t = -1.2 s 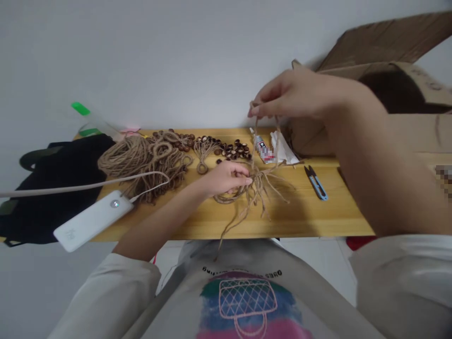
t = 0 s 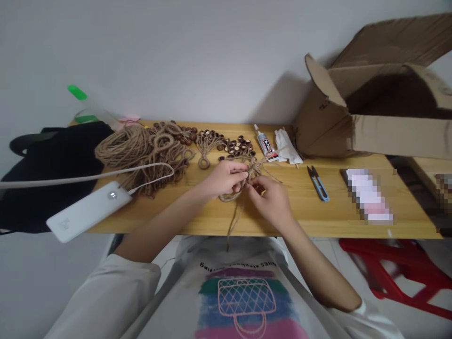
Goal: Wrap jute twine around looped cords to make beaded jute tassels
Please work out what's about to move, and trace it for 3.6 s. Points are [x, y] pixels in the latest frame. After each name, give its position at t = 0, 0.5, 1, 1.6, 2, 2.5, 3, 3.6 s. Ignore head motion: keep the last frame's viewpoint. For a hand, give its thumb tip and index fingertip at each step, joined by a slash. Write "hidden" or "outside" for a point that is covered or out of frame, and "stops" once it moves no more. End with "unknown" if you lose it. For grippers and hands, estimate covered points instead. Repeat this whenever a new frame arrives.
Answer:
jute cord bundle with wrapping twine: [251, 172] [252, 177] [254, 178] [252, 173] [258, 176] stops
right hand: [249, 186]/[247, 189] [272, 162]/[277, 172] [278, 144]/[282, 156] [297, 167]/[296, 173] [270, 179]/[266, 183] [262, 176]/[263, 191] [259, 181]/[256, 187] [268, 178]/[267, 183]

